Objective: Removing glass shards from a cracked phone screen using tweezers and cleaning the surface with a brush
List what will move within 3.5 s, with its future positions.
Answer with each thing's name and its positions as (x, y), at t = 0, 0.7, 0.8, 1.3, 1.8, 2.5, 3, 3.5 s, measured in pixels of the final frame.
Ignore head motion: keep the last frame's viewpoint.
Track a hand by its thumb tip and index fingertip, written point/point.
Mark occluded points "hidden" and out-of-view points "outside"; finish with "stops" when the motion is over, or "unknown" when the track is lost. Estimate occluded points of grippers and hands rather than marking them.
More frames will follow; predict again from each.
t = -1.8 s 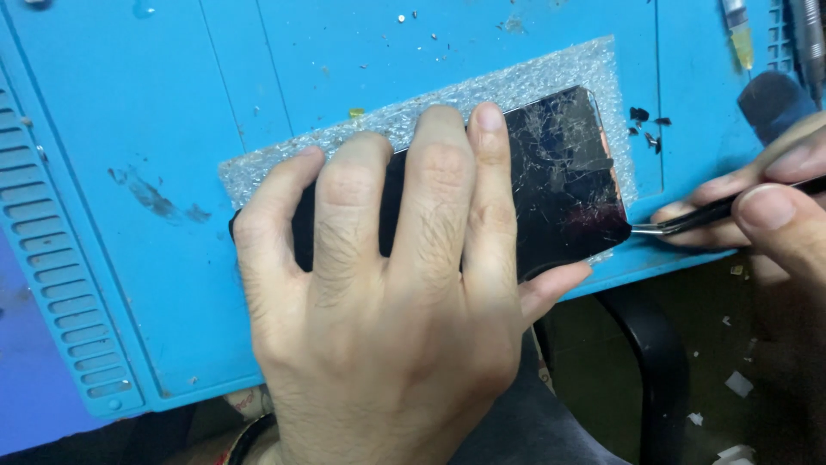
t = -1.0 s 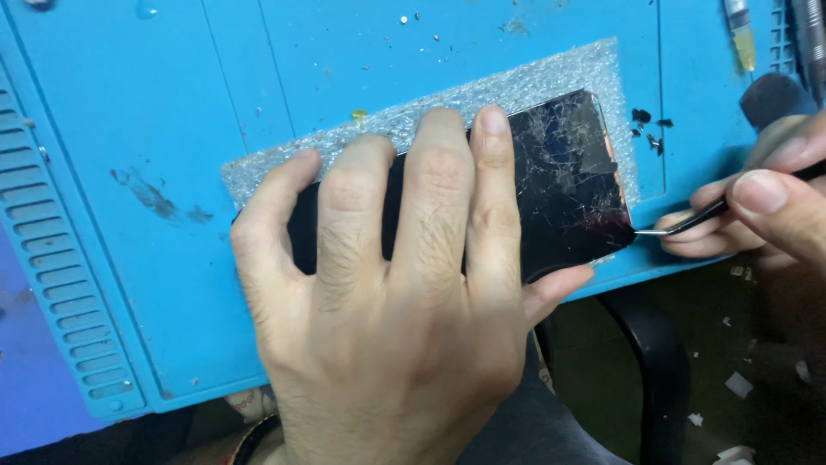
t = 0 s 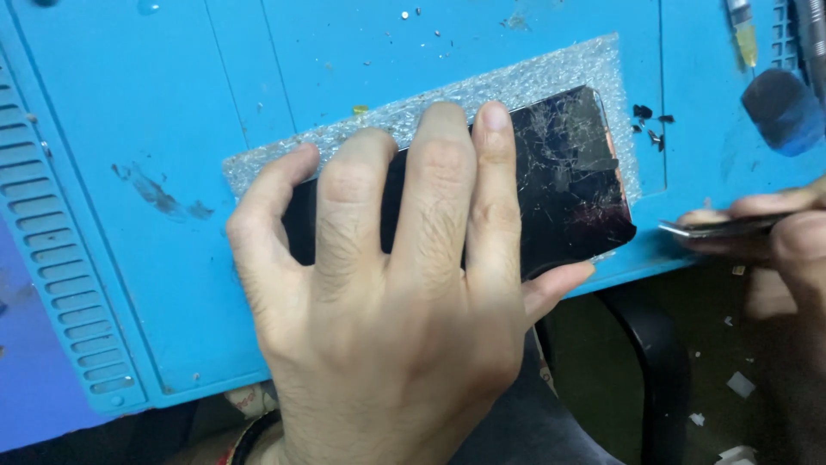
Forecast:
cracked black phone screen: (435, 211) (457, 229) (460, 232) (457, 235) (456, 233) stops
black curved tweezers: (764, 226) (752, 257) (750, 260) (750, 264) (735, 282) (751, 267) (743, 273) (740, 256)
left hand: (626, 263)/(479, 110) (683, 246)/(576, 119) (686, 255)/(575, 122) (678, 275)/(575, 121) (674, 274)/(574, 119) (669, 266)/(574, 118) stops
right hand: (779, 220)/(742, 218) (740, 247)/(767, 227) (737, 246)/(761, 227) (745, 249)/(769, 232) (740, 269)/(769, 266) (778, 269)/(727, 256) (737, 258)/(760, 247) (735, 250)/(762, 226)

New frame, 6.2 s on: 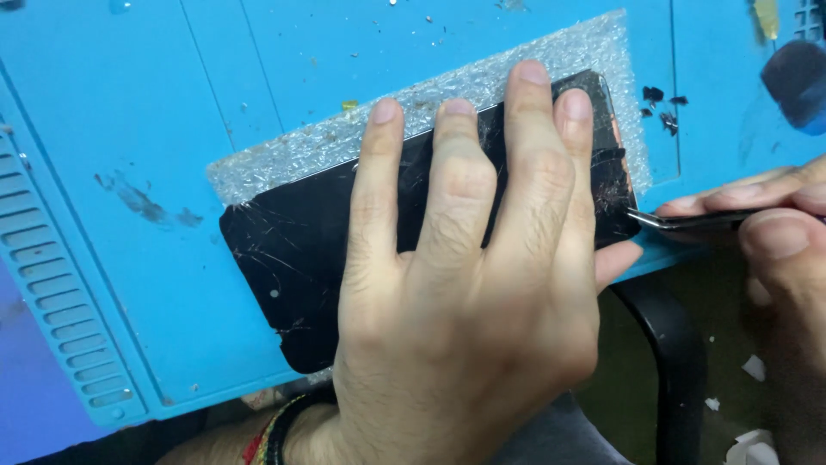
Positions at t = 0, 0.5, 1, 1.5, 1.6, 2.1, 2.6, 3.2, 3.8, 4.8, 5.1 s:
cracked black phone screen: (432, 221) (441, 229) (447, 229) stops
black curved tweezers: (755, 218) (769, 220) (736, 288) (732, 288) (725, 293) (748, 290) (722, 300) (710, 296) (716, 301) (714, 296) (702, 298)
left hand: (666, 214)/(572, 92) (670, 235)/(574, 101) (678, 262)/(580, 99) (677, 254)/(581, 99) (677, 254)/(581, 99) (677, 253)/(577, 100) (683, 246)/(582, 99) (679, 240)/(581, 102) (676, 243)/(583, 101) (681, 233)/(582, 101) (685, 241)/(584, 101)
right hand: (776, 209)/(772, 198) (794, 212)/(761, 199) (706, 300)/(769, 318) (759, 353)/(754, 273) (747, 332)/(715, 244) (719, 342)/(787, 328) (744, 362)/(730, 263) (715, 368)/(732, 302) (720, 376)/(740, 304) (728, 378)/(739, 294) (712, 361)/(716, 279)

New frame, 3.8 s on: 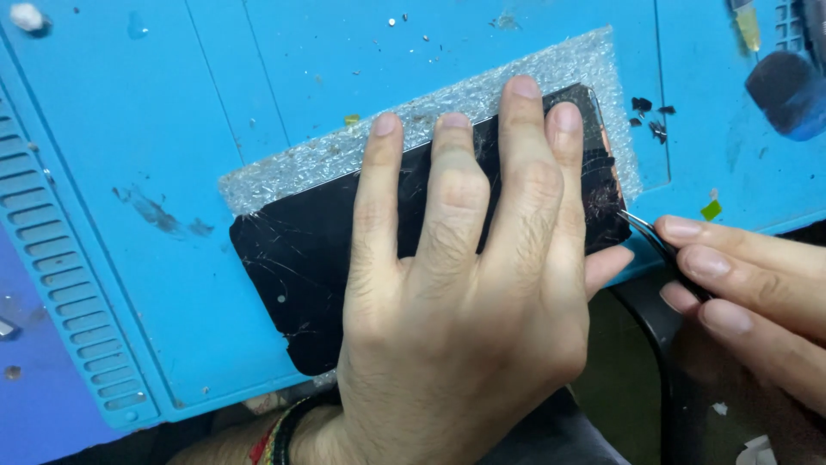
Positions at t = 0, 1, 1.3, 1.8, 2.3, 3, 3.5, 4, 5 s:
cracked black phone screen: (434, 227) (437, 228) (437, 228) (438, 226) (440, 232) (435, 206) (429, 201) (418, 219) (440, 253)
black curved tweezers: (703, 294) (702, 290) (688, 291) (686, 291) (774, 237) (771, 85) (737, 27) (725, 21) (802, 66)
left hand: (650, 233)/(561, 102) (656, 225)/(560, 102) (659, 232)/(562, 101) (662, 227)/(566, 103) (665, 239)/(561, 107) (573, 171)/(483, 9) (559, 174)/(471, 37) (566, 236)/(471, 100) (519, 187)/(537, 106)
right hand: (710, 369)/(726, 297) (718, 370)/(725, 287) (700, 353)/(700, 272) (715, 332)/(691, 252) (760, 243)/(750, 212) (733, 116)/(680, 105) (736, 29)/outside (728, 18)/outside (779, 31)/(739, 39)

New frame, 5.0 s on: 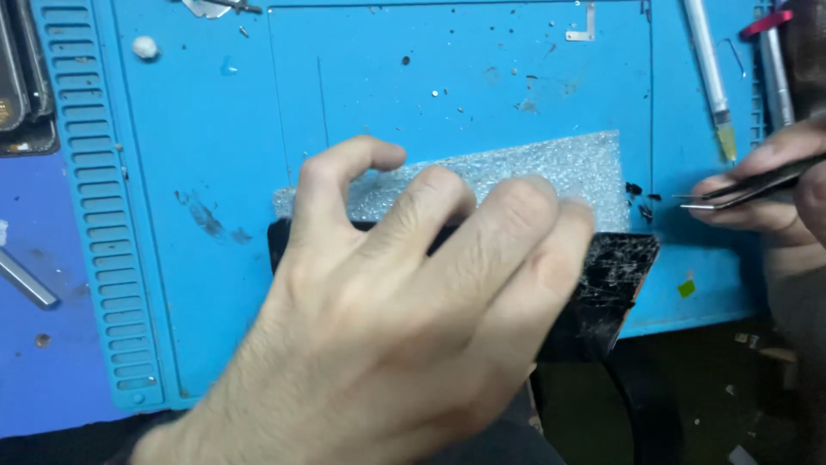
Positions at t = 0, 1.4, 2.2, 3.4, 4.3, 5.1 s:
cracked black phone screen: (454, 292) (448, 278) (443, 279) (446, 280) (448, 284) (443, 293)
black curved tweezers: (774, 178) (717, 156) (725, 169) (714, 162) (699, 148) (751, 170)
left hand: (528, 247)/(550, 186) (569, 372)/(539, 217) (567, 358)/(536, 216) (571, 358)/(538, 219) (569, 372)/(544, 224) (561, 395)/(540, 230)
right hand: (757, 147)/(725, 146) (689, 167)/(712, 107) (693, 175)/(665, 174) (685, 173)/(714, 115) (669, 167)/(698, 106) (736, 167)/(703, 165)

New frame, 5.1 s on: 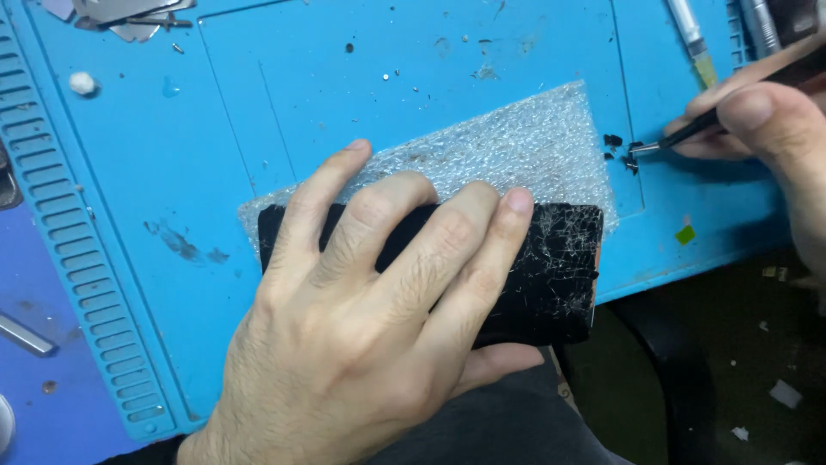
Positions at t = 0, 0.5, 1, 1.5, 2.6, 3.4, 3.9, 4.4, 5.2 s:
cracked black phone screen: (430, 276) (428, 276) (430, 268) (428, 270) (426, 276) (426, 277) (433, 278) (422, 276) (474, 310)
black curved tweezers: (749, 98) (765, 177) (720, 137) (714, 148) (697, 146) (681, 145) (689, 141) (824, 274) (737, 170)
left hand: (560, 360)/(519, 197) (566, 346)/(515, 198) (557, 350)/(509, 203) (559, 333)/(509, 203) (561, 308)/(505, 204) (544, 301)/(497, 204) (536, 338)/(503, 208) (547, 341)/(498, 203) (571, 375)/(586, 192)
right hand: (731, 98)/(698, 102) (743, 130)/(705, 122) (700, 141)/(697, 93) (698, 151)/(689, 118) (674, 162)/(686, 108) (668, 147)/(673, 110) (670, 145)/(673, 106) (752, 176)/(740, 123) (797, 248)/(807, 220)

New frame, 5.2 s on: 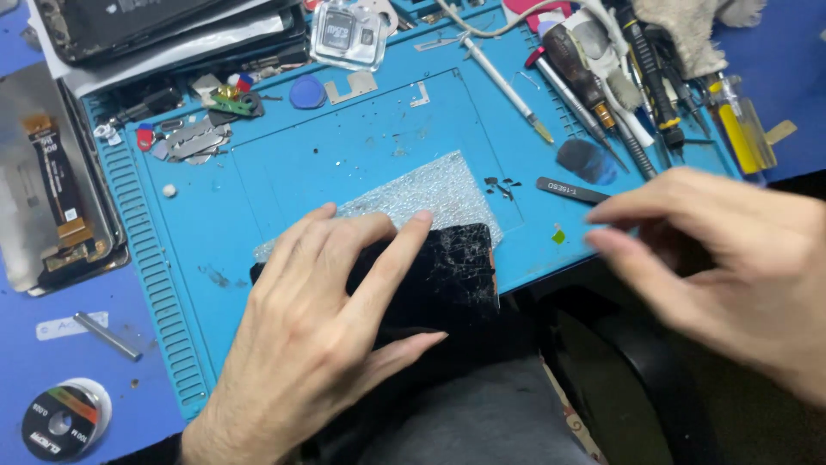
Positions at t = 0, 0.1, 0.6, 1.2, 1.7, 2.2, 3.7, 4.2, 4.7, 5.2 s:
cracked black phone screen: (377, 292) (397, 298) (403, 234) (294, 238) (229, 225) (245, 236) (268, 280) (173, 233) (184, 234) (213, 236)
white cleaning brush: (625, 90) (625, 90) (625, 90) (625, 90) (625, 90) (625, 90) (516, 259) (461, 154) (325, 285) (348, 287)
left hand: (452, 333)/(423, 218) (455, 348)/(429, 232) outside/(176, 242) (371, 280)/(315, 167) (316, 227)/(379, 164) (293, 242)/(363, 202) (324, 289)/(372, 254) (233, 231)/(277, 203) (241, 211)/(288, 178) (255, 203)/(308, 175)
right hand: (588, 238)/(588, 220) (530, 294)/(521, 231) (529, 239)/(523, 192) (436, 302)/(466, 253) (472, 282)/(471, 221) (630, 118)/(633, 81) (525, 200)/(518, 207) (484, 96)/(481, 110) (358, 183)/(373, 216) (369, 174)/(380, 208)

